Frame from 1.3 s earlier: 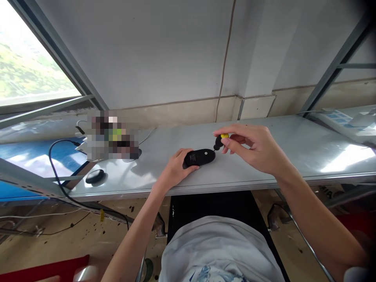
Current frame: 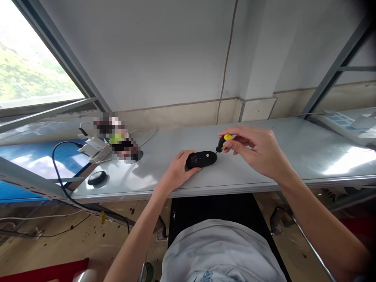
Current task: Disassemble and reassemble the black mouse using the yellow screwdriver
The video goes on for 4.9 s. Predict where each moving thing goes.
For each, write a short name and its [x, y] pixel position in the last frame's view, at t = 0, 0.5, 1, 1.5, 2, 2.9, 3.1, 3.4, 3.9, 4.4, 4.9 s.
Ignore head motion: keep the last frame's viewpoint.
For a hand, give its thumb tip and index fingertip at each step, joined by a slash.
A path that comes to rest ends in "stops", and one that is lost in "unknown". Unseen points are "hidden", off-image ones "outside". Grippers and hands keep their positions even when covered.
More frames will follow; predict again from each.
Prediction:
black computer mouse: [201, 160] [202, 159] [204, 159] [207, 160] [211, 160] stops
yellow and black screwdriver: [223, 143] [230, 156] [228, 161] stops
left hand: [198, 167]/[196, 152] [198, 167]/[197, 153] [199, 167]/[199, 152] [200, 167]/[202, 152] [198, 168]/[204, 151] [203, 173]/[207, 156] [203, 173]/[207, 155] [203, 173]/[206, 156] [197, 165]/[197, 154] stops
right hand: [226, 142]/[220, 139] [235, 163]/[227, 159] [233, 170]/[225, 162] [219, 168]/[218, 154] [220, 168]/[218, 160] [221, 169]/[211, 163] [220, 170]/[211, 163] [220, 171]/[211, 164] [237, 154]/[230, 147] [236, 158]/[232, 151] [235, 161]/[233, 150]

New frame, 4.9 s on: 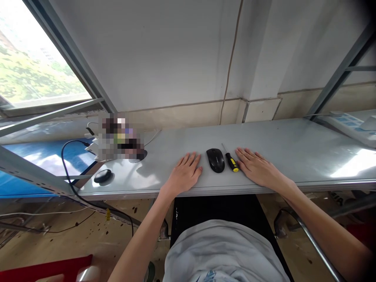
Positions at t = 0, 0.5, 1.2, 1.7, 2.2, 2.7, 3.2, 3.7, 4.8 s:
black computer mouse: [216, 161] [216, 161] [216, 161] [216, 160] [216, 161] [217, 160] [213, 160] [210, 159] [205, 160]
yellow and black screwdriver: [231, 161] [231, 161] [231, 161] [231, 161] [231, 161] [231, 161] [231, 161] [229, 158] [229, 138]
left hand: [201, 168]/[200, 156] [203, 168]/[200, 156] [198, 162]/[201, 158] [201, 164]/[205, 156] [203, 165]/[206, 155] [210, 168]/[210, 148] [209, 168]/[206, 154] [207, 167]/[204, 151] [204, 168]/[198, 155]
right hand: [239, 162]/[236, 151] [239, 162]/[236, 152] [239, 155]/[235, 151] [214, 170]/[214, 156] [216, 171]/[215, 157] [222, 164]/[218, 154] [228, 154]/[223, 151] [229, 164]/[227, 157] [233, 141]/[228, 136]

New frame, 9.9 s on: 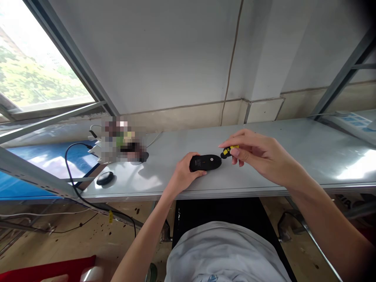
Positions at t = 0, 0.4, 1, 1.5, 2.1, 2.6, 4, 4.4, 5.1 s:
right hand: [231, 150]/[220, 148] [231, 150]/[221, 142] [230, 150]/[221, 148] [229, 149]/[220, 143] [229, 149]/[222, 147] [229, 151]/[221, 145] [231, 146]/[221, 144] [229, 148]/[224, 141] [231, 145]/[224, 139]

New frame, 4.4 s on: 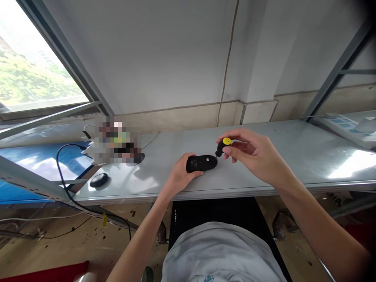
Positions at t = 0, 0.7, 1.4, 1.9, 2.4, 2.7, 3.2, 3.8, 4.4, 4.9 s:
right hand: [223, 148]/[220, 142] [226, 146]/[219, 140] [227, 146]/[219, 140] [227, 146]/[219, 140] [228, 145]/[220, 139] [230, 147]/[220, 143] [229, 153]/[218, 150] [228, 151]/[221, 145] [226, 155]/[219, 148] [225, 157]/[219, 149]

